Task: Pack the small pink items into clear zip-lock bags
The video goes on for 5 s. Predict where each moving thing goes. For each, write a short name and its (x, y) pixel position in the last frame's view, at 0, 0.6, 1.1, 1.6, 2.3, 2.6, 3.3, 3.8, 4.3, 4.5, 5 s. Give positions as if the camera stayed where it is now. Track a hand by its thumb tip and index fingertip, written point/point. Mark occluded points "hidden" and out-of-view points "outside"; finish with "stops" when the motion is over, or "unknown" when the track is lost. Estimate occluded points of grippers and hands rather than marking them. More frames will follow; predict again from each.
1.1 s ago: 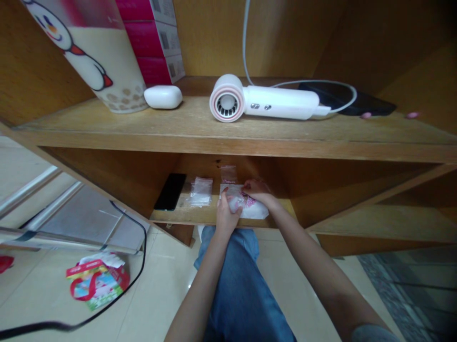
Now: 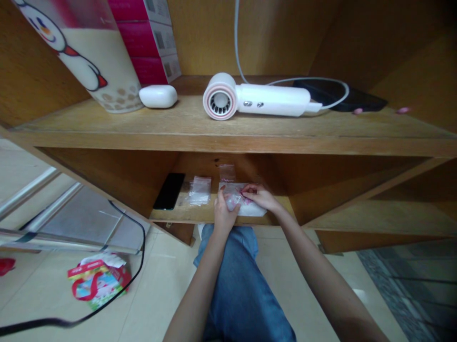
left hand: (237, 204)/(226, 188) (234, 202)/(223, 188) (235, 202)/(224, 188) (235, 203)/(224, 188) (232, 196)/(230, 193) (229, 195)/(231, 200) (222, 194)/(225, 197) (222, 195)/(226, 198) (225, 197)/(229, 202) (225, 197)/(229, 201) (230, 199)/(230, 201)
right hand: (243, 194)/(242, 195) (241, 200)/(238, 200) (242, 201)/(241, 199) (240, 192)/(241, 192) (241, 193)/(239, 193) (243, 193)/(240, 186) (235, 205)/(234, 206) (240, 204)/(240, 209) (242, 199)/(242, 202) stops

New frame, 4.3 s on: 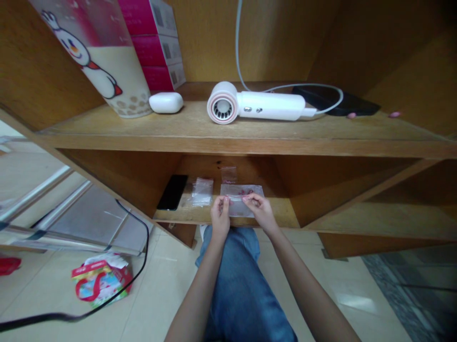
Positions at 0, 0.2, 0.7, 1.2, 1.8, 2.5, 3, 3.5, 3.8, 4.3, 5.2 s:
small clear zip-lock bag: (236, 203) (236, 204) (237, 203) (238, 204) (238, 204) (232, 171) (229, 174) stops
small clear zip-lock bag: (204, 189) (204, 189) (204, 189) (204, 189) (204, 189) (204, 189) (204, 189) (204, 189) (204, 187) (202, 185) (229, 222)
left hand: (227, 198)/(231, 202) (227, 197)/(231, 202) (232, 200)/(232, 202) (235, 201)/(237, 203) (237, 200)/(238, 199) (226, 196)/(224, 193) (227, 197)/(227, 195) (208, 191)/(198, 184) (204, 187)/(195, 181) (203, 186)/(199, 178) (234, 233)/(226, 210)
right hand: (244, 199)/(244, 203) (244, 198)/(243, 200) (241, 199)/(241, 200) (241, 200)/(240, 202) (241, 200)/(238, 200) (235, 172)/(235, 174) (240, 168)/(240, 165) (275, 184)/(274, 183) (279, 183)/(274, 182) unknown

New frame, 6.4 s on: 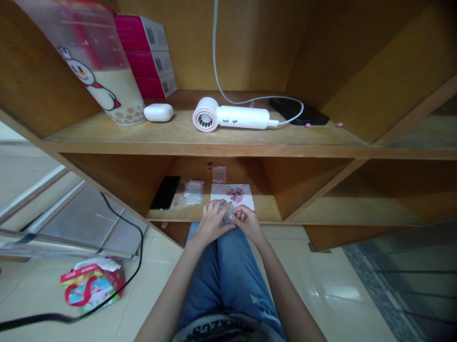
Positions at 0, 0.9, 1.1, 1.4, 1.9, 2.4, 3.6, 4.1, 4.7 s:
small clear zip-lock bag: (228, 215) (228, 202) stops
left hand: (235, 226)/(233, 204) (236, 209)/(231, 192) stops
right hand: (232, 216)/(233, 216) (245, 196)/(244, 194) (244, 195)/(242, 193) (244, 195)/(243, 194) (236, 195)/(235, 196) (244, 190)/(242, 188) (248, 193)/(245, 192) stops

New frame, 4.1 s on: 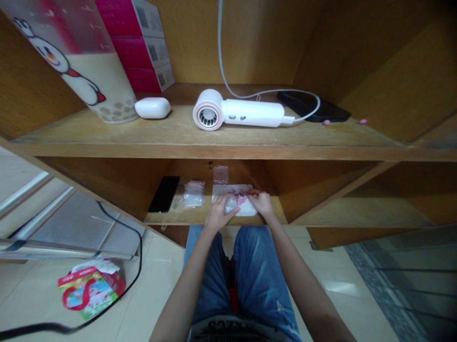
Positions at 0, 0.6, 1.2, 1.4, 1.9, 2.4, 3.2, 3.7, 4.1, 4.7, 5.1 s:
right hand: (249, 195)/(247, 195) (250, 195)/(248, 194) (250, 195)/(248, 194) (249, 195)/(247, 194) (247, 194)/(245, 195) (243, 194)/(241, 195) (248, 197)/(247, 197) (239, 199)/(238, 201) (245, 197)/(244, 197) (248, 199)/(246, 198) (243, 198)/(242, 198)

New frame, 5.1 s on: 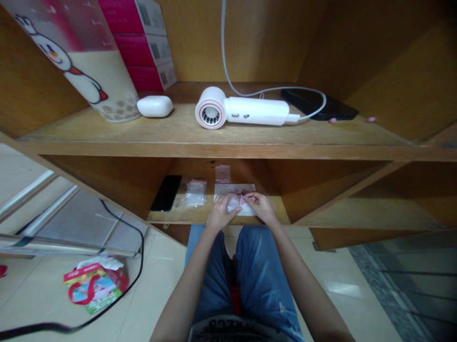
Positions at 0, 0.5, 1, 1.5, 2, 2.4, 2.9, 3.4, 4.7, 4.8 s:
left hand: (240, 209)/(235, 194) (240, 208)/(234, 194) (239, 208)/(234, 195) (239, 208)/(234, 195) (239, 208)/(233, 195) (236, 207)/(232, 194) (228, 199)/(228, 195) (228, 198)/(228, 201) (226, 198)/(224, 198) (227, 199)/(225, 198)
right hand: (246, 197)/(244, 198) (240, 198)/(242, 200) (237, 197)/(240, 199) (238, 197)/(240, 199) (240, 196)/(240, 197) (235, 205)/(235, 208) (240, 198)/(240, 192) (242, 199)/(244, 193) (240, 201)/(238, 200) (240, 201)/(239, 200)

